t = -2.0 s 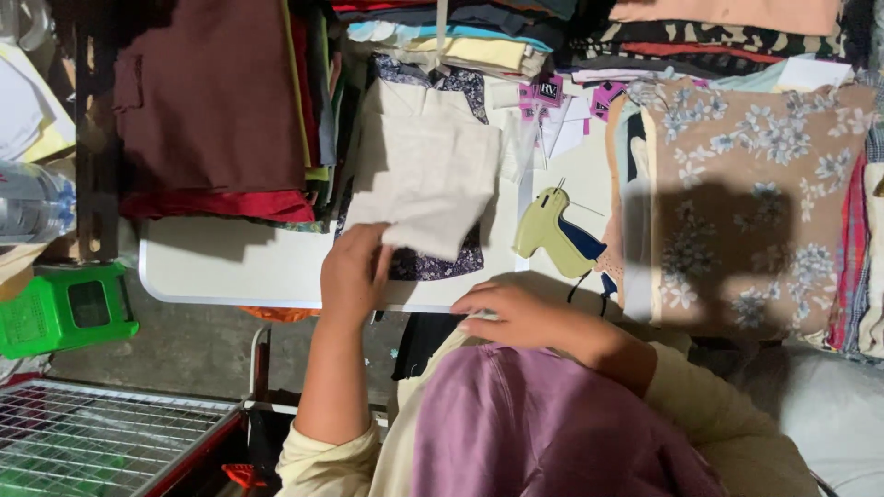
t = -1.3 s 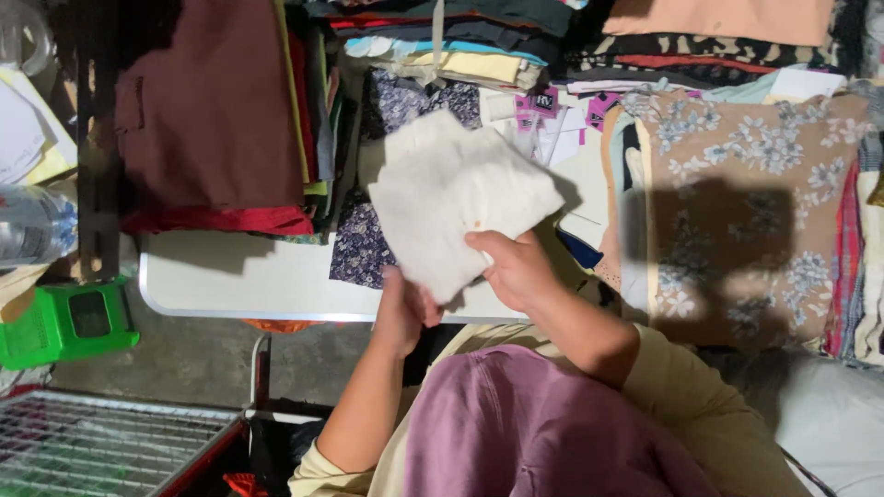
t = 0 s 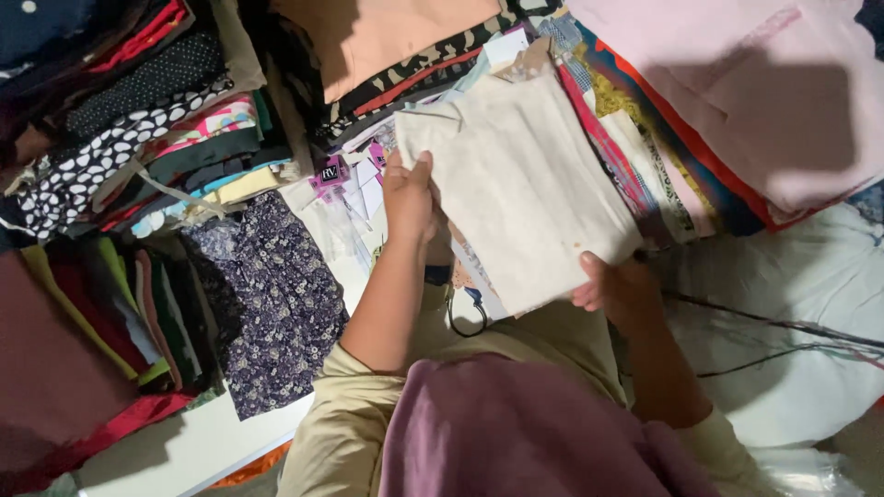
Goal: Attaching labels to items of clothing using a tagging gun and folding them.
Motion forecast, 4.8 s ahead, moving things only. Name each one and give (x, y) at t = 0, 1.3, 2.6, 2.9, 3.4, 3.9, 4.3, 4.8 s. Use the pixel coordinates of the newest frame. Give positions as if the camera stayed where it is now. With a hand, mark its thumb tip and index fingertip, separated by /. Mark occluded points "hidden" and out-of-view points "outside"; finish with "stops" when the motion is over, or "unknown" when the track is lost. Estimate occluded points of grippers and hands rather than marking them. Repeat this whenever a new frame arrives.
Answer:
cream collared shirt: (518, 186) (430, 174) stops
pale green tagging gun: hidden (361, 276) (456, 196) (451, 196) (456, 222) (434, 277) (436, 282) (445, 286)
purple label tag: hidden hidden hidden hidden (383, 233) (410, 250) (410, 249) (403, 254)
left hand: (431, 155)/(425, 139) (355, 285)/(349, 278) (351, 220)/(349, 217) (338, 220)/(335, 213) (378, 229)/(376, 222) (401, 243)/(396, 243) (402, 251)/(396, 247) (398, 264)/(391, 259)
right hand: (591, 256)/(583, 265) (397, 311)/(390, 262) (483, 212)/(455, 191) (477, 213)/(450, 195) (480, 254)/(445, 204) (441, 287)/(429, 270) (441, 292)/(436, 275) (449, 294)/(437, 281)

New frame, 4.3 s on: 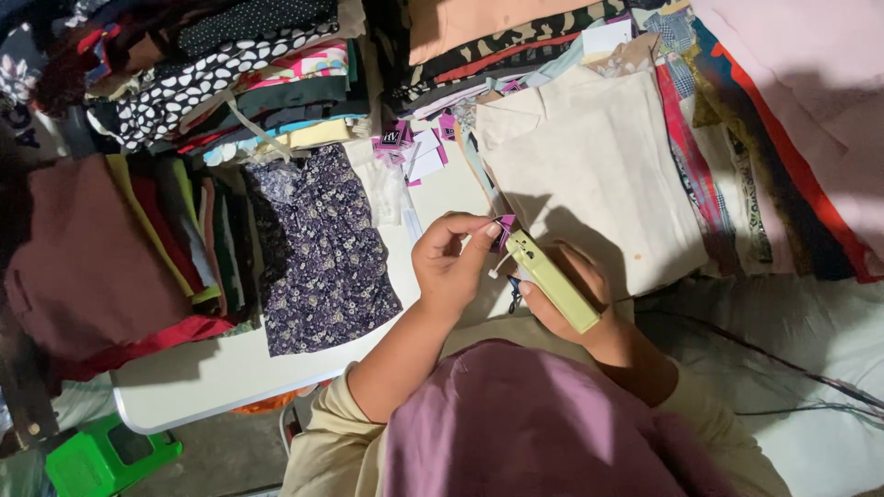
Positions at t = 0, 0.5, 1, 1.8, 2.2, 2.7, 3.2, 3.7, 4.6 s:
cream collared shirt: (591, 179) (591, 179) (591, 179) (591, 179) (613, 167) (592, 221) (610, 227) (628, 179) (649, 159)
pale green tagging gun: (552, 280) (552, 285) (563, 286) (642, 253) (658, 256) (675, 198) (704, 225) (697, 235) (676, 227)
purple label tag: (501, 232) (496, 236) (510, 237) (633, 184) hidden hidden hidden hidden (682, 155)
left hand: (493, 232)/(487, 226) (487, 244)/(485, 239) (501, 249)/(501, 241) (548, 156)/(526, 114) (562, 202)/(578, 188) (556, 247)/(559, 207) (554, 252)/(542, 217) (538, 136)/(534, 122) (621, 139)/(591, 87)
right hand: (526, 284)/(527, 267) (527, 288)/(521, 272) (536, 294)/(528, 275) (633, 255)/(610, 238) (646, 269)/(627, 244) (675, 199)/(654, 174) (698, 238)/(682, 204) (673, 237)/(663, 213) (660, 230)/(643, 207)

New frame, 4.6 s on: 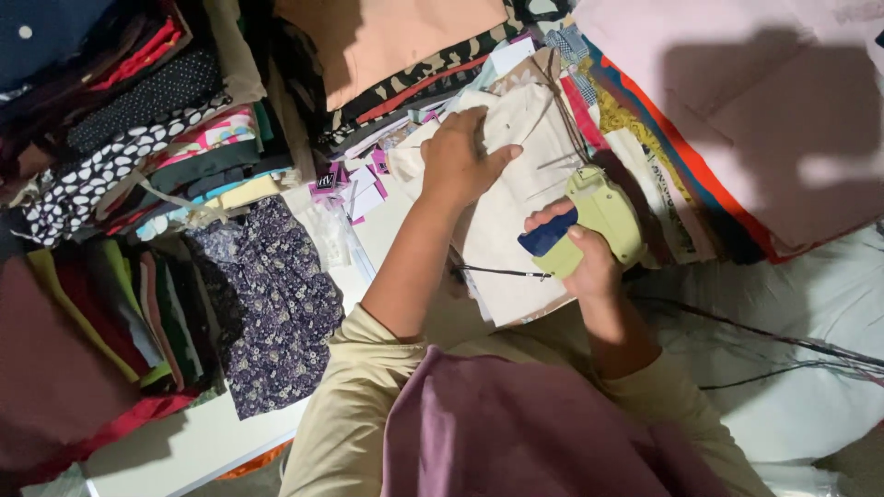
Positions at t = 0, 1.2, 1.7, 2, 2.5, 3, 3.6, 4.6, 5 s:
cream collared shirt: (518, 179) (508, 170) (505, 187) (502, 202) (496, 213) (492, 218) (491, 234) stops
pale green tagging gun: (590, 224) (578, 226) (576, 238) (573, 241) (569, 268) (566, 267) (571, 270) (558, 265) (559, 265)
purple label tag: (577, 157) hidden hidden hidden (523, 225) (513, 233) (518, 244) (509, 251) (510, 252)
left hand: (520, 154)/(483, 113) (480, 104)/(470, 102) (494, 151)/(488, 159) (518, 175)/(524, 173) (506, 220)/(501, 207) (507, 223)/(507, 214) (477, 248)/(491, 227) (496, 238)/(492, 215) (498, 239)/(493, 212)
right hand: (577, 229)/(557, 211) (556, 240)/(538, 211) (553, 249)/(539, 221) (550, 252)/(537, 224) (548, 281)/(529, 266) (541, 284)/(529, 257) (548, 283)/(528, 267) (539, 280)/(525, 252) (542, 282)/(523, 266)

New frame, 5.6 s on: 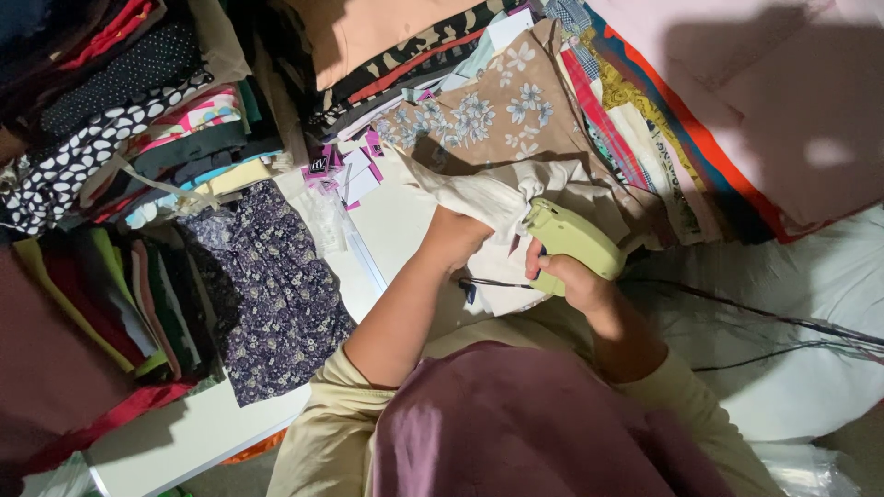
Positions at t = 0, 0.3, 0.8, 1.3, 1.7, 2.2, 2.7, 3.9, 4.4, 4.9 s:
cream collared shirt: (497, 214) (495, 197) (511, 184) (522, 175) (516, 186) (524, 182) (510, 149) stops
pale green tagging gun: (569, 243) (567, 235) (585, 236) (596, 235) (657, 246) (643, 168) (641, 167) (486, 219) (385, 242) (379, 244)
purple label tag: (518, 232) (515, 202) (501, 115) (514, 75) (514, 75) (514, 75) hidden hidden hidden hidden
left hand: (506, 215)/(504, 192) (495, 182)/(497, 169) (463, 119)/(477, 105) (500, 173)/(473, 121) (498, 260)/(504, 207) (462, 169)/(459, 130) (511, 187)/(464, 135) (395, 242)/(350, 212) (341, 364)/(317, 330) (311, 348)/(297, 326)
right hand: (548, 260)/(534, 257) (544, 252)/(528, 230) (569, 248)/(549, 225) (579, 245)/(559, 222) (653, 246)/(631, 223) (652, 164)/(609, 118) (630, 174)/(607, 152) (477, 261)/(457, 210) (404, 272)/(401, 230) (372, 309)/(359, 276)

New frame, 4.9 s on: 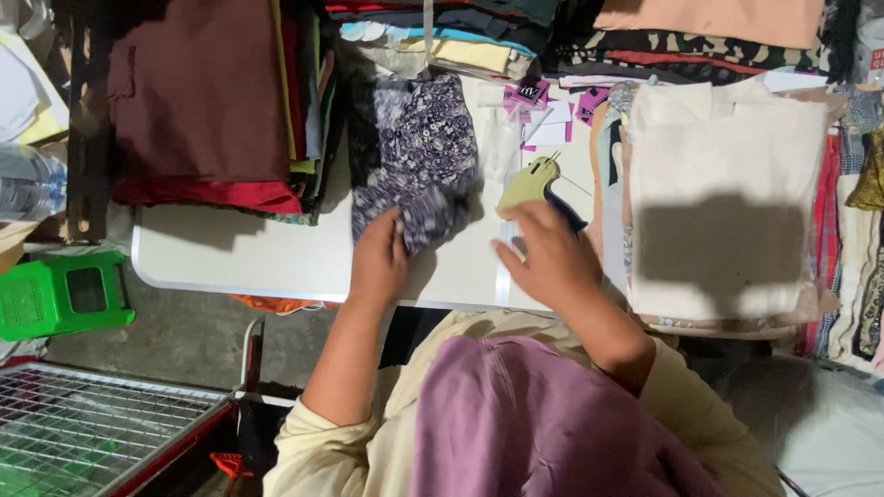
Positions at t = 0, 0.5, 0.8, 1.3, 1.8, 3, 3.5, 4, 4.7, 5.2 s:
purple floral garment: (412, 166) (415, 174) (440, 190) (488, 246) (720, 211) (700, 189) stops
pale green tagging gun: (533, 191) (533, 191) (533, 191) (533, 191) (533, 191) (533, 191) (528, 182) (572, 196) (656, 195) (664, 197)
clear plastic fastener strips: (500, 141) (500, 141) (500, 141) (500, 141) (500, 141) (500, 141) (500, 141) (478, 121) (421, 112) (421, 112)
left hand: (398, 240)/(402, 213) (447, 275)/(458, 251) (467, 277)/(483, 289) (347, 206)/(402, 166) (624, 48)/(697, 58) (571, 91)/(558, 52) (476, 165)/(478, 143) (492, 180)/(492, 141) (508, 100)/(517, 70) (508, 102)/(508, 83)
right hand: (497, 247)/(506, 211) (459, 225)/(460, 205) (475, 221)/(463, 179) (585, 299)/(572, 239) (756, 352)/(763, 330) (723, 333)/(730, 348) (518, 228)/(549, 184) (563, 240)/(597, 197) (645, 226)/(633, 201) (650, 228)/(638, 198)

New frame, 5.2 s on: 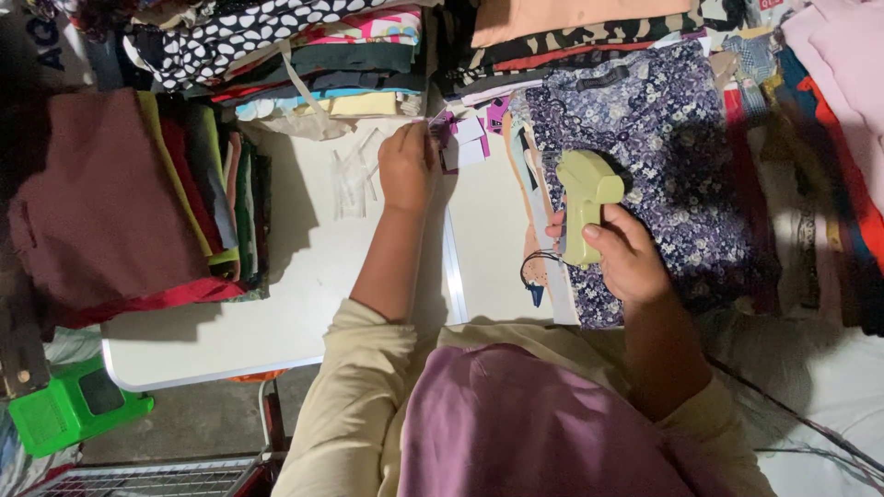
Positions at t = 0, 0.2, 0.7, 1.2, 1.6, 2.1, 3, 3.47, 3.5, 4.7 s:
pale green tagging gun: (584, 202) (582, 201) (446, 235) (438, 207) (438, 207) (438, 207) (438, 207) (438, 207) (438, 207) (491, 254)
purple label tag: hidden (445, 136) (393, 203) (433, 218) (460, 238) (472, 235) (486, 231) (475, 236) (473, 239) (416, 239)
purple label tag: hidden hidden hidden hidden hidden (469, 242) (419, 169) stops
left hand: (431, 140)/(426, 124) (425, 145)/(430, 144) (376, 212)/(379, 214) (422, 243)/(417, 232) (464, 263)/(453, 234) (465, 261)/(459, 237) (453, 219)/(459, 208) (473, 246)/(468, 235) (475, 247)/(468, 236) (407, 236)/(401, 231)
right hand: (588, 229)/(571, 202) (587, 230)/(569, 203) (459, 272)/(469, 223) (459, 237)/(461, 205) (472, 246)/(466, 215) (481, 249)/(474, 219) (492, 250)/(495, 215) (488, 241)/(483, 248) (491, 237)/(484, 248) (490, 284)/(468, 224)

